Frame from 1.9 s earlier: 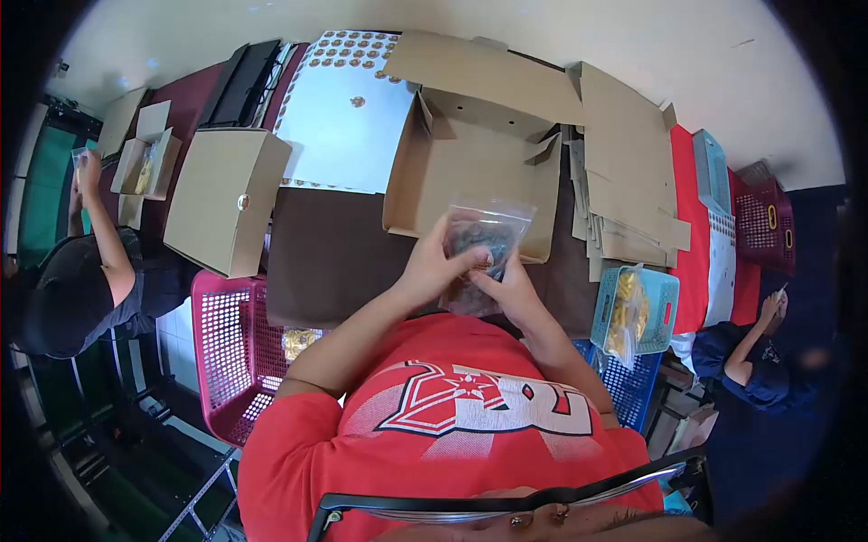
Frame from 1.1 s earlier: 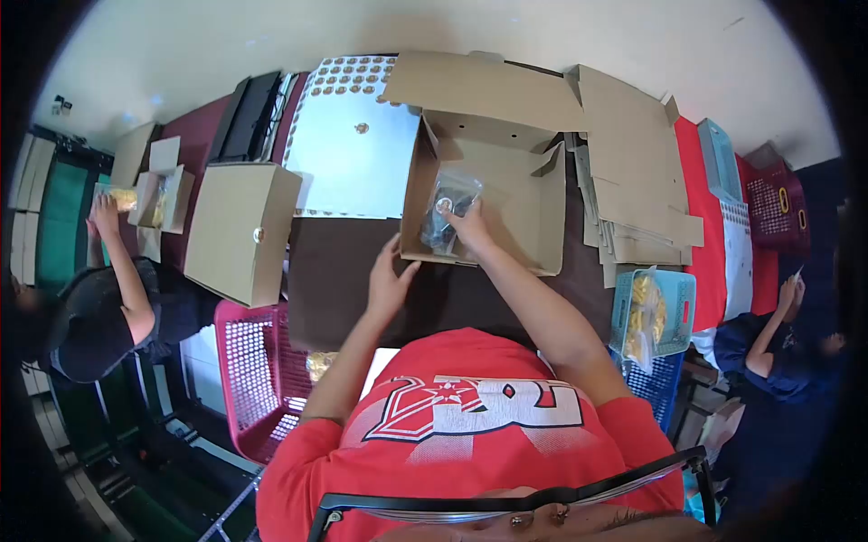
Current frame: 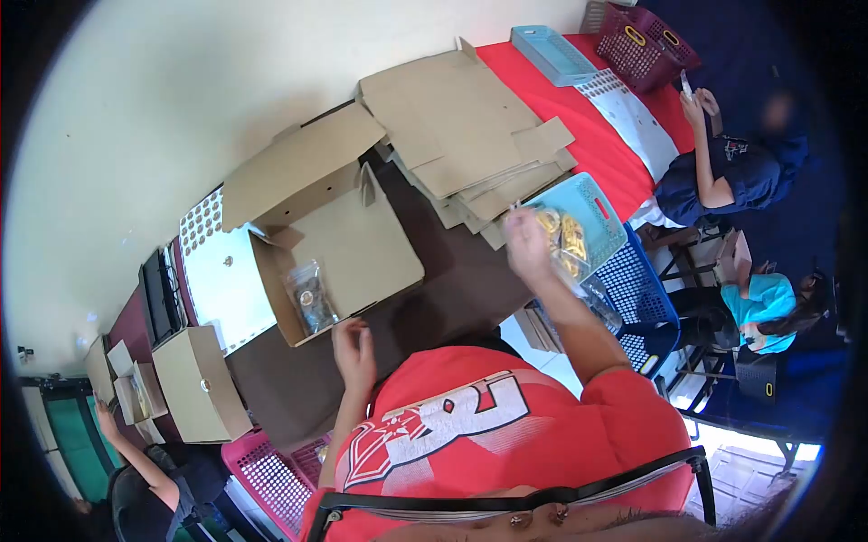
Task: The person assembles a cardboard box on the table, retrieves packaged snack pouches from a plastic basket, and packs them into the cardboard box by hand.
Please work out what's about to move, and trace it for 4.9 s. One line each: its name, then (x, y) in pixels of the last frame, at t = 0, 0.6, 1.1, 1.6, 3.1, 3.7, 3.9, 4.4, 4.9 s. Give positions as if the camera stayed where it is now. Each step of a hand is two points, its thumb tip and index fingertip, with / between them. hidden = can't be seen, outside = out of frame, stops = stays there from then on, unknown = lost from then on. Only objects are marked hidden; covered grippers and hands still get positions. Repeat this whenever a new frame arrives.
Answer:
light teal plastic tray: (575, 228) (562, 233) (561, 221) (566, 284) (571, 210) (627, 168) stops
pile of yellow snack pouches: (560, 241) (546, 246) (537, 239) (486, 297) (331, 461) stops
left hand: (366, 330)/(358, 321) (533, 253)/(522, 251) (533, 276)/(514, 267) (566, 423)/(554, 400) (470, 434)/(461, 423) (482, 323)/(471, 314) (481, 312)/(474, 304) (485, 290)/(479, 285) (522, 288)/(522, 285)
right hand: (508, 220)/(510, 218) (591, 199)/(591, 203) (607, 173)/(605, 189) (607, 160)/(610, 187) (669, 202)/(664, 208) (658, 198)/(653, 197) (662, 194)/(657, 194) (669, 207)/(666, 205) (628, 294)/(636, 290)

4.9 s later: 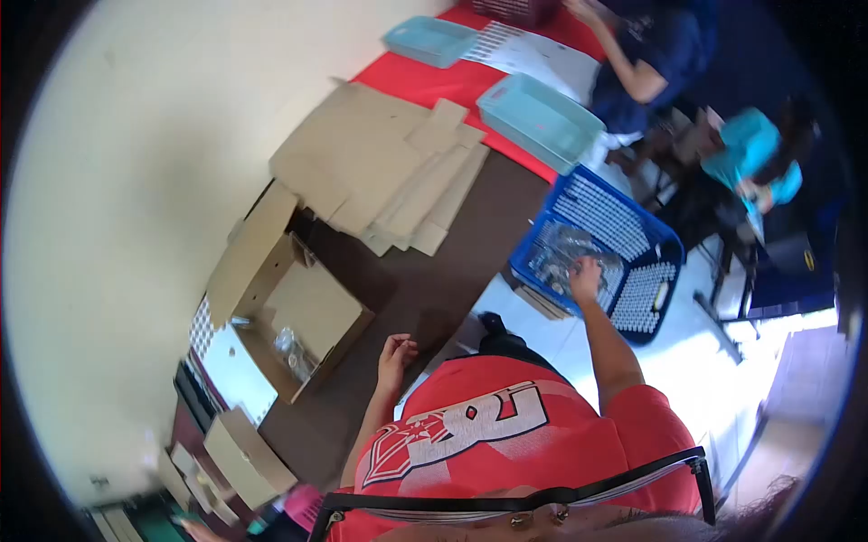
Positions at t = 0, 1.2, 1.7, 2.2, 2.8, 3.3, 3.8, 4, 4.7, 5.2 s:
clear zip pouch of dark snacks: hidden hidden (603, 251) (619, 242) (337, 441) (280, 455) (262, 405) (259, 392) (268, 387) (271, 392)
left hand: (406, 343)/(409, 337) (592, 264)/(598, 252) (589, 251)/(590, 250) (595, 221)/(581, 193) (324, 455)/(313, 428) (275, 465)/(268, 452) (246, 418)/(252, 403) (246, 403)/(252, 388) (252, 400)/(260, 388) (260, 397)/(256, 384)
right hand: (574, 269)/(581, 260) (612, 270)/(612, 258) (612, 274)/(611, 263) (631, 276)/(614, 260) (351, 446)/(338, 420) (288, 455)/(283, 436) (263, 409)/(269, 391) (256, 387)/(263, 381) (271, 402)/(271, 375) (281, 411)/(271, 377)

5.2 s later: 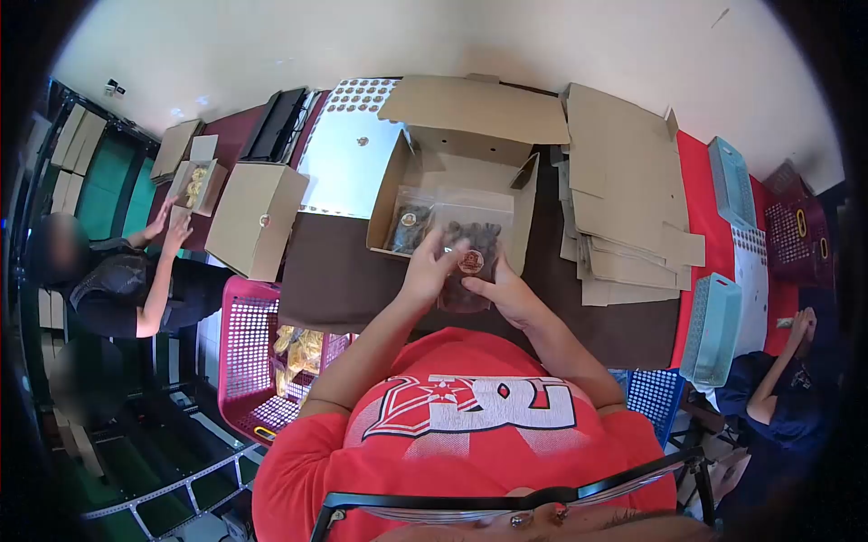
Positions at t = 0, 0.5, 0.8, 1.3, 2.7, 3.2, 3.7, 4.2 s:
clear zip pouch of dark snacks: (471, 249) (469, 250) (469, 251) (480, 273) (490, 255) (478, 284) (483, 255) (479, 281)
left hand: (463, 242)/(461, 221) (474, 251)/(464, 237) (473, 245)/(467, 239) (480, 251)/(476, 241) (484, 284)/(479, 255) (457, 263)/(456, 266) (482, 276)/(466, 242) (449, 253)/(464, 252)
right hand: (463, 280)/(477, 234) (465, 283)/(482, 241) (462, 285)/(480, 240) (494, 251)/(498, 249) (483, 270)/(501, 236) (505, 266)/(512, 259) (516, 250)/(514, 236) (505, 245)/(517, 240)

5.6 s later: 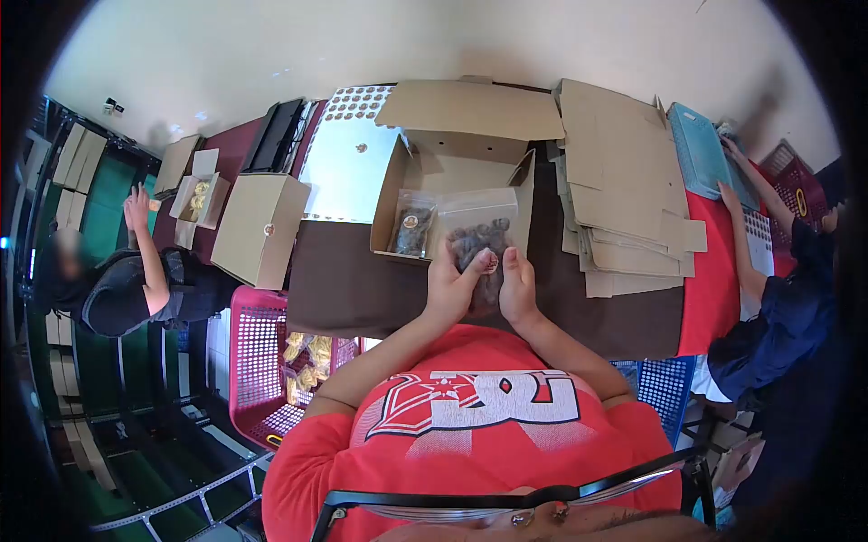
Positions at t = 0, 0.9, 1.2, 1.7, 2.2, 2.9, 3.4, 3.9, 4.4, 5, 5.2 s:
clear zip pouch of dark snacks: (480, 247) (473, 260) (471, 265) (456, 269) (449, 280) (396, 268) (450, 210) (438, 231) stops
left hand: (488, 255)/(467, 228) (449, 241)/(461, 233) (476, 264)/(467, 247) (447, 258)/(446, 246) (441, 266)/(435, 266) (382, 233)/(389, 241) (385, 245)/(379, 208) (388, 247)/(388, 231) (391, 251)/(392, 234) (195, 240)/(210, 336) (246, 327)/(245, 365)
right hand: (508, 248)/(485, 244) (469, 279)/(477, 242) (467, 285)/(481, 251) (452, 303)/(461, 259) (455, 268)/(461, 262) (425, 253)/(418, 249) (453, 199)/(460, 193) (435, 225)/(455, 215) (427, 232)/(453, 225) (489, 328)/(505, 322) (512, 352)/(528, 346)

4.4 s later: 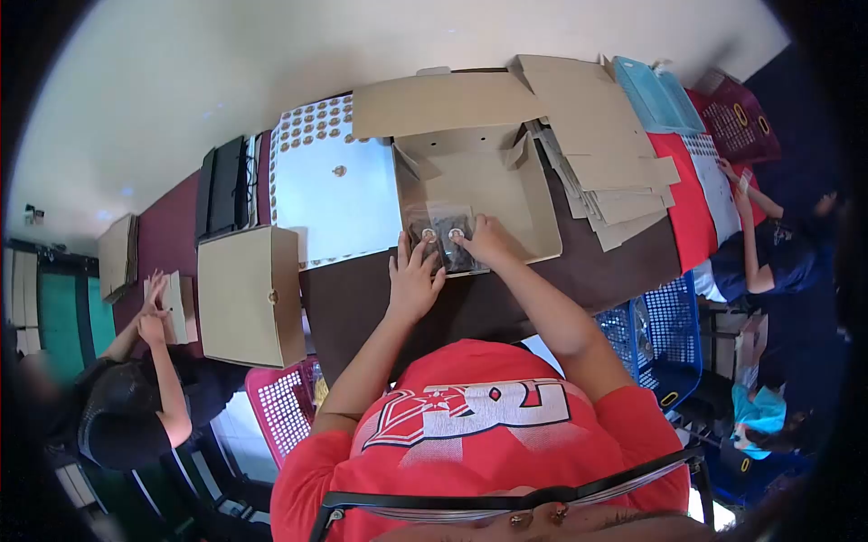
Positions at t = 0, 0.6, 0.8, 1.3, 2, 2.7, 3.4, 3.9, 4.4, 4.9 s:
clear zip pouch of dark snacks: hidden hidden hidden hidden (655, 324) (659, 327) (684, 268) (568, 246) (563, 235) (582, 227)
left hand: (443, 272)/(433, 254) (613, 388)/(607, 472) (647, 422)/(705, 428) (764, 355)/(748, 371) (650, 327)/(650, 319) (667, 317)/(668, 311) (686, 286)/(678, 265) (575, 261)/(557, 237) (569, 251)/(545, 229) (592, 236)/(571, 225)
right hand: (458, 241)/(477, 225) (554, 311)/(566, 300) (580, 323)/(592, 313) (652, 337)/(659, 332) (638, 331)/(645, 326) (663, 336)/(664, 329) (695, 288)/(691, 269) (587, 257)/(582, 237) (583, 240)/(578, 240) (604, 225)/(595, 231)

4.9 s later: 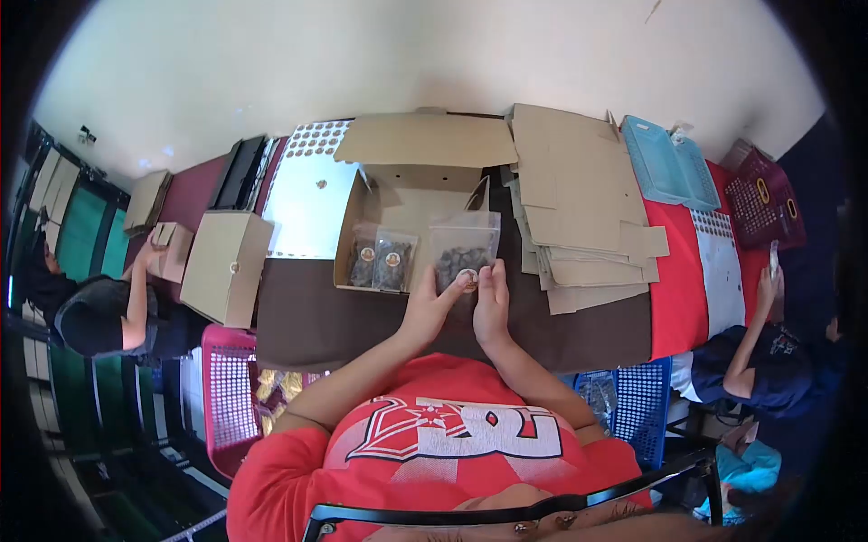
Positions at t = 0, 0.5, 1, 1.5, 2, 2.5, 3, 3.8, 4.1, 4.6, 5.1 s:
clear zip pouch of dark snacks: (464, 264) (455, 247) (452, 257) (452, 263) (449, 279) (456, 295) (453, 310) (448, 284) (476, 283) (439, 303) (460, 271)
left hand: (460, 272)/(452, 261) (442, 250)/(445, 240) (436, 251)/(443, 245) (457, 258)/(443, 244) (437, 250)/(438, 249) (453, 276)/(449, 271) (431, 267)/(445, 275) (464, 291)/(452, 265) (453, 285)/(461, 277) (414, 257)/(429, 259) (432, 265)/(446, 259)
right hand: (485, 266)/(481, 272) (454, 256)/(467, 248) (447, 279)/(463, 240) (448, 287)/(468, 249) (448, 288)/(460, 259) (468, 275)/(469, 267) (486, 276)/(476, 275) (466, 288)/(463, 261) (473, 262)/(507, 240) (479, 280)/(478, 269) (477, 277)/(466, 263)

